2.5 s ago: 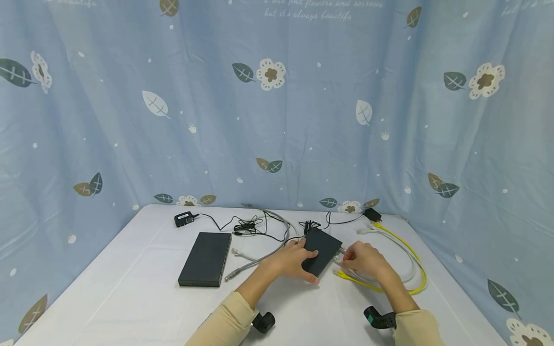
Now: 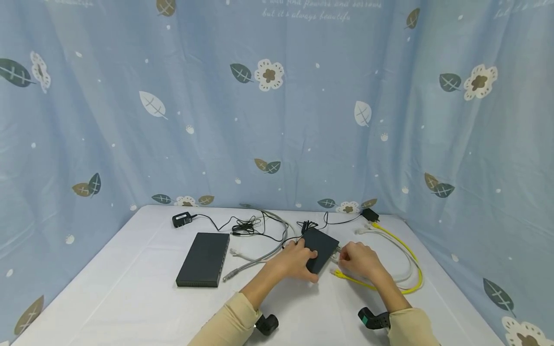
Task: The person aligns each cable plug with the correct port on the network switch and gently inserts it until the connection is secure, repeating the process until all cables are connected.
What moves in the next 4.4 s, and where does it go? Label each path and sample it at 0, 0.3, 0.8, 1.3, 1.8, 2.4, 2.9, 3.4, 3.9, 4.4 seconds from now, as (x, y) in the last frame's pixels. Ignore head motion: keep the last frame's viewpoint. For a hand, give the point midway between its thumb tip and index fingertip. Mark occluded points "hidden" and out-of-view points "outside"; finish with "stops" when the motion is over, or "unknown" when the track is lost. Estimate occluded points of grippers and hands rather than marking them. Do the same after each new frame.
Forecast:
right hand: (340, 267) (340, 267) (341, 266) (340, 266) (341, 266) (341, 271) (342, 280) (343, 280) (340, 275) (337, 277)

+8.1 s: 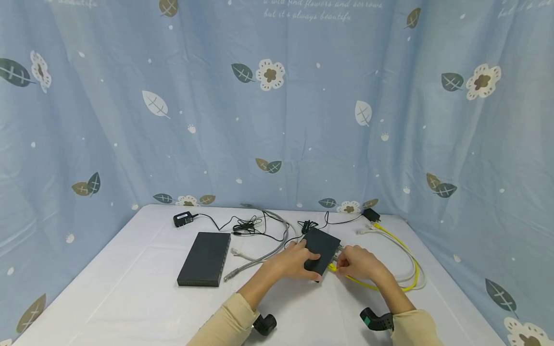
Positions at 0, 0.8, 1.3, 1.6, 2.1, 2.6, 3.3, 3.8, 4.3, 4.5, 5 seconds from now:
small dark network switch: (322, 251) (323, 252) (323, 255) (325, 260) (324, 261) (321, 263) (323, 259) stops
left hand: (320, 271) (321, 272) (322, 276) (321, 279) (319, 275) (314, 261) (276, 242) (232, 236) (215, 246) (219, 250) (220, 258)
right hand: (338, 277) (339, 276) (344, 278) (348, 280) (347, 276) (344, 270) (345, 266) stops

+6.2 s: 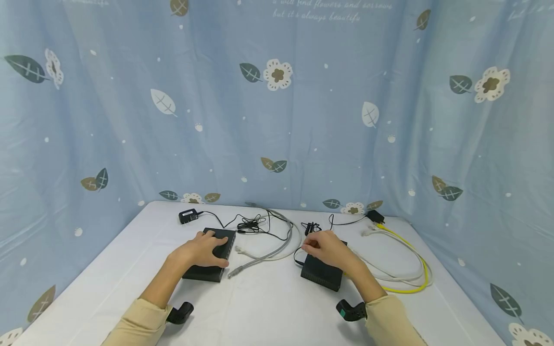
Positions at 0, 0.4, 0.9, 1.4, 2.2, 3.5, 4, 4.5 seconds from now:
right hand: (300, 252) (279, 242) (263, 235) (263, 238) (255, 244) (246, 246) stops

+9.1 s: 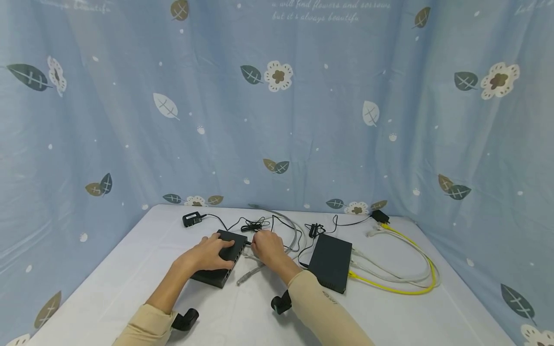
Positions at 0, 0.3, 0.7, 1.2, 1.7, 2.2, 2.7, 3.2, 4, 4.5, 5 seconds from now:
right hand: (250, 247) (249, 247) (249, 246) (249, 248) (250, 246) (254, 250) (259, 256) (259, 264) (256, 278) stops

